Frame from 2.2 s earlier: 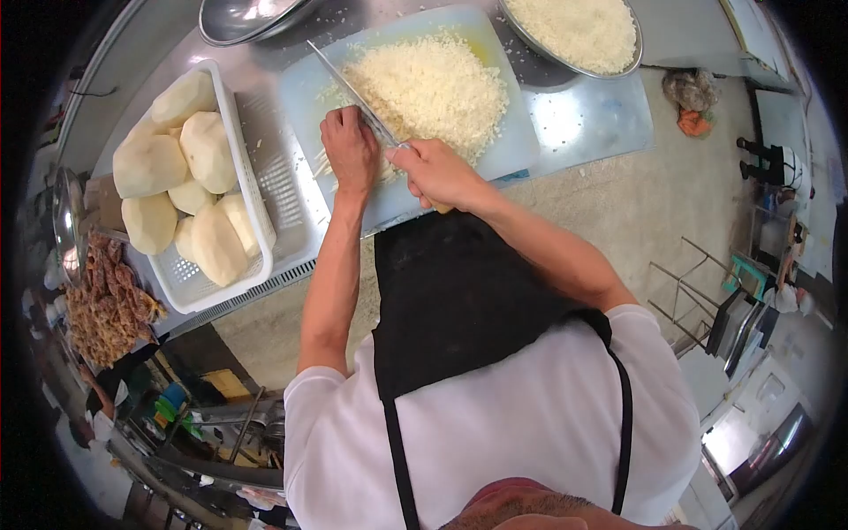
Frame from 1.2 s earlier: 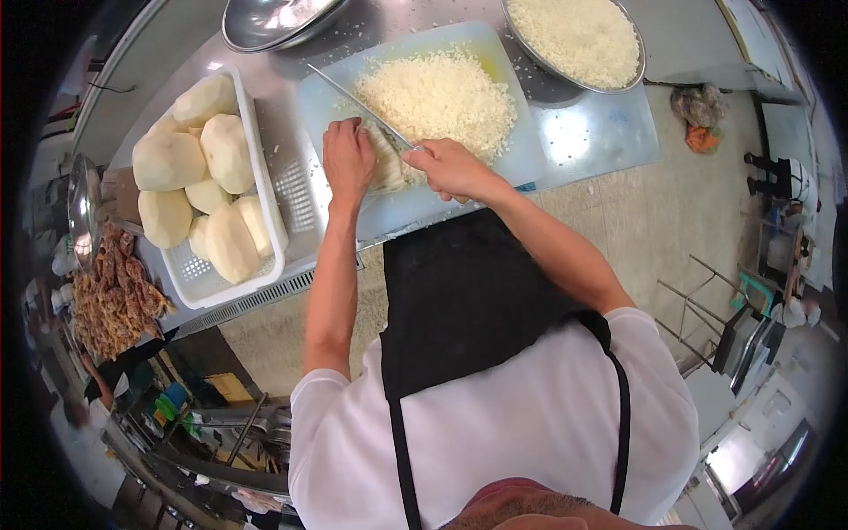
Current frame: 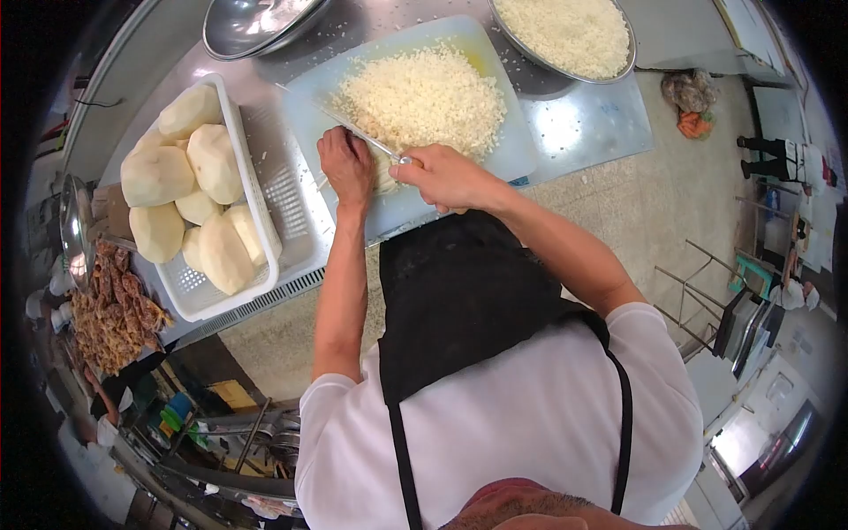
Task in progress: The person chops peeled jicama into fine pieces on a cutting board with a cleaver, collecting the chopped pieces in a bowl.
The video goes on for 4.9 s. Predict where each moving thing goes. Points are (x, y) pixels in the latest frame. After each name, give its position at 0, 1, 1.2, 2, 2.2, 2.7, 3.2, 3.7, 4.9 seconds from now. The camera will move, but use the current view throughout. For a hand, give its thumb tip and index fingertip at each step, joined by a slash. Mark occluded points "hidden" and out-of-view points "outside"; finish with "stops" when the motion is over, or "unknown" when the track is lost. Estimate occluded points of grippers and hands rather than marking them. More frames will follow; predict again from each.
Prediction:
cleaver with wooden handle: (360, 134) (362, 129) (367, 127) (380, 130) (383, 137) (377, 139) stops
bunch of jicama strips: (374, 168) (373, 162) (372, 163) (362, 154) (362, 153) (357, 152) (358, 152) stops
left hand: (354, 139)/(353, 131) (349, 142)/(349, 133) (348, 140)/(347, 135) (397, 161)/(349, 126) (391, 158)/(348, 125) (364, 138)/(361, 128) (364, 143)/(361, 129) stops
right hand: (395, 169)/(412, 183) (397, 166)/(415, 181) (403, 167)/(419, 180) (418, 185)/(420, 176) (420, 191)/(422, 183) (407, 183)/(410, 195) (395, 171)/(404, 188) (394, 171)/(399, 191) (388, 176)/(401, 197)

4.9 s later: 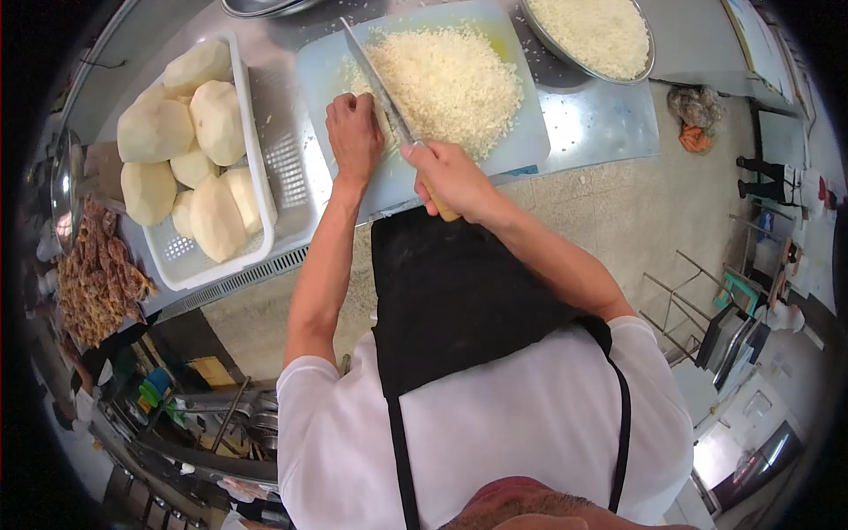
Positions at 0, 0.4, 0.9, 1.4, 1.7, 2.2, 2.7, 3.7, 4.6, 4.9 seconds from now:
cleaver with wooden handle: (390, 106) (382, 108) (386, 116) (377, 96) (369, 89) (362, 95) (363, 100) (358, 104) (382, 100) (388, 112)
left hand: (371, 112)/(372, 101) (371, 112)/(372, 102) (370, 112)/(373, 100) (366, 111)/(367, 96) (368, 109)/(366, 102) (365, 113)/(364, 105) (363, 114)/(362, 105) (361, 120)/(358, 113) (395, 153)/(365, 111) (390, 136)/(356, 104)
right hand: (405, 145)/(414, 169) (392, 150)/(396, 172) (394, 158)/(397, 180) (409, 139)/(421, 154) (400, 133)/(415, 153) (397, 136)/(411, 155) (396, 141)/(412, 161) (397, 148)/(413, 166) (415, 144)/(421, 159) (423, 164)/(425, 167)

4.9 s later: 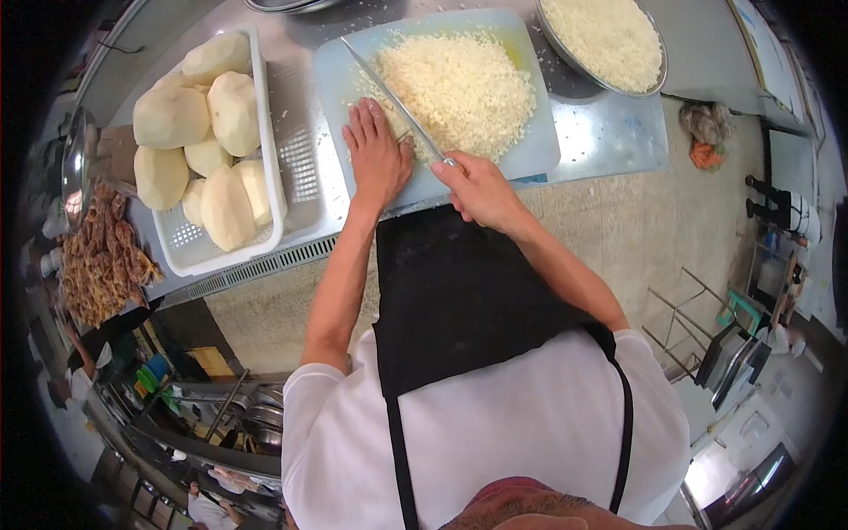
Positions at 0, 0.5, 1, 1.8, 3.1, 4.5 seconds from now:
cleaver with wooden handle: (403, 113) (392, 110) (395, 114) (398, 112) (380, 105) (386, 114)
bunch of jicama strips: (386, 130) (383, 130) (385, 129) (377, 124) (380, 129) (368, 133)
left hand: (404, 137)/(372, 104) (384, 119)/(381, 109) (383, 119)/(383, 110) (383, 144)/(370, 139) (375, 119)/(371, 111) (363, 118)/(360, 101)
right hand: (435, 166)/(436, 169) (420, 156)/(432, 174) (414, 160)/(422, 180) (412, 150)/(419, 175) (413, 149)/(435, 169) (407, 151)/(422, 176)

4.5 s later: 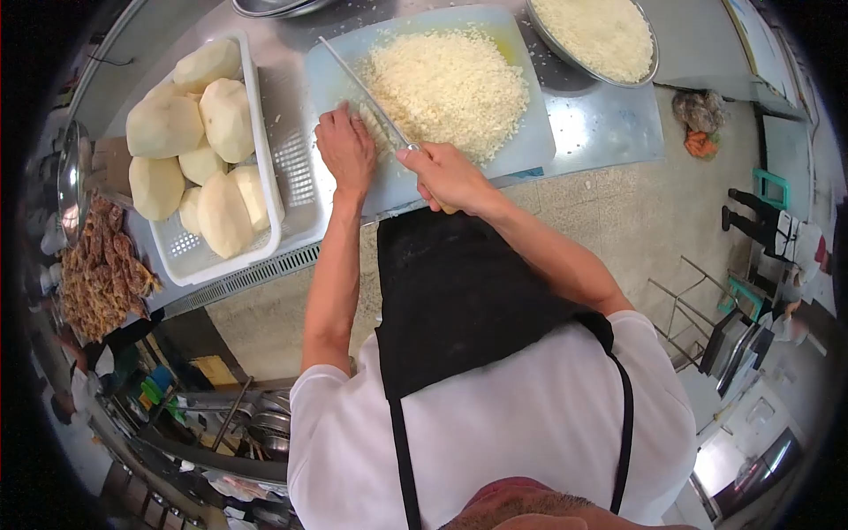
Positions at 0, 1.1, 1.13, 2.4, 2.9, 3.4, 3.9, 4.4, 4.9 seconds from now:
cleaver with wooden handle: (379, 114) (384, 116) (384, 116) (365, 106) (362, 114) (356, 119) (352, 124) (349, 129) (346, 131)
bunch of jicama strips: (362, 134) (369, 128) (369, 128) (370, 133) (368, 138) (365, 143) (364, 149) (363, 153) (361, 157)
left hand: (356, 119)/(352, 102) (373, 119)/(353, 96) (372, 117)/(355, 97) (367, 125)/(362, 115) (366, 132)/(362, 123) (366, 141)/(362, 130) (364, 147)/(361, 137) (363, 155)/(361, 144) (362, 162)/(360, 151)
right hand: (402, 149)/(418, 174) (424, 164)/(429, 179) (422, 162)/(427, 178) (399, 146)/(416, 165) (396, 152)/(412, 172) (394, 156)/(409, 175) (392, 162)/(411, 181) (392, 167)/(412, 186) (390, 169)/(409, 187)

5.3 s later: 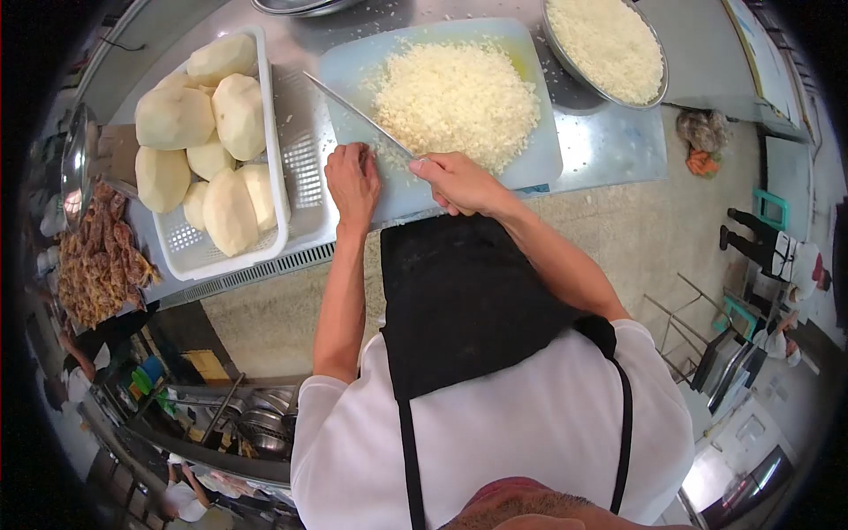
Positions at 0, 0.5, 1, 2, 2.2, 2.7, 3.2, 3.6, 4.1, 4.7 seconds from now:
cleaver with wooden handle: (372, 125) (372, 131) (372, 142) (378, 138) (383, 132) (388, 133) (385, 128) (400, 110) (468, 115) (508, 78)
left hand: (370, 156)/(367, 149) (371, 152)/(370, 144) (374, 156)/(370, 151) (372, 150)/(369, 145) (372, 144)/(371, 140) (353, 143)/(352, 139) (353, 153)/(349, 146) (358, 150)/(353, 143) (407, 60)/(394, 37) (455, 104)/(457, 81)
right hand: (412, 164)/(427, 187) (412, 170)/(419, 189) (411, 183)/(413, 194) (410, 183)/(416, 188) (418, 178)/(424, 191) (411, 175)/(417, 194) (414, 178)/(428, 192) (417, 160)/(416, 172) (493, 194)/(482, 178) (525, 142)/(518, 154)

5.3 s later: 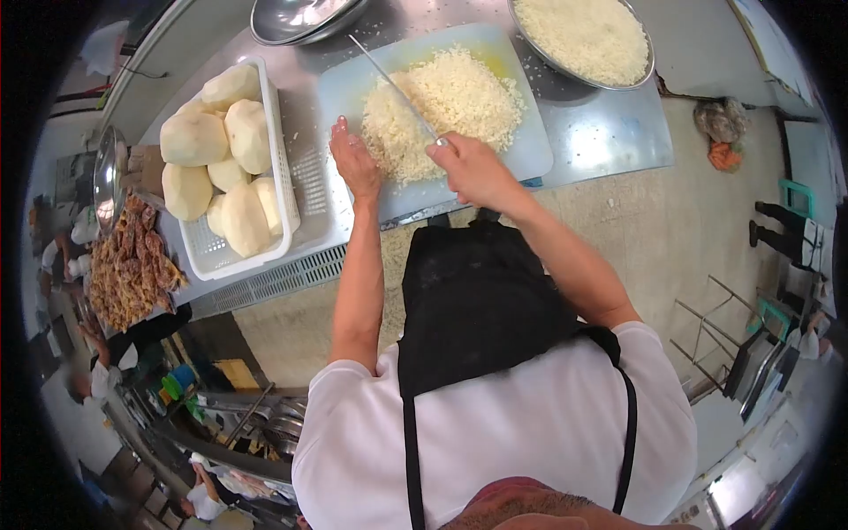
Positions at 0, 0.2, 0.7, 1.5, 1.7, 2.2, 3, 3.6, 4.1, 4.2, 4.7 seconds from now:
cleaver with wooden handle: (408, 102) (393, 107) (416, 103) (408, 126) (430, 156) (525, 123) (550, 157) (506, 157) (547, 146) (573, 129) (630, 123)
heap of finely chopped jicama: (437, 113) (436, 112) (456, 106) (456, 106) (456, 106) (440, 115) (432, 114) (442, 113) (497, 81) (526, 63) (570, 13)
left hand: (352, 136)/(346, 118) (351, 138)/(344, 119) (436, 122)/(425, 84) (356, 123)/(424, 114) (322, 96)/(377, 74) (381, 106)/(369, 90) (495, 169)/(498, 126) (509, 142)/(496, 109) (551, 118)/(544, 79) (576, 103)/(575, 63) (616, 22)/outside
right hand: (431, 151)/(446, 168) (417, 149)/(431, 163) (435, 152)/(428, 169) (443, 179)/(435, 205) (462, 215)/(457, 234) (522, 189)/(532, 172) (557, 212)/(555, 211) (488, 211)/(489, 209) (533, 206)/(526, 199) (558, 188)/(549, 184) (627, 180)/(618, 181)

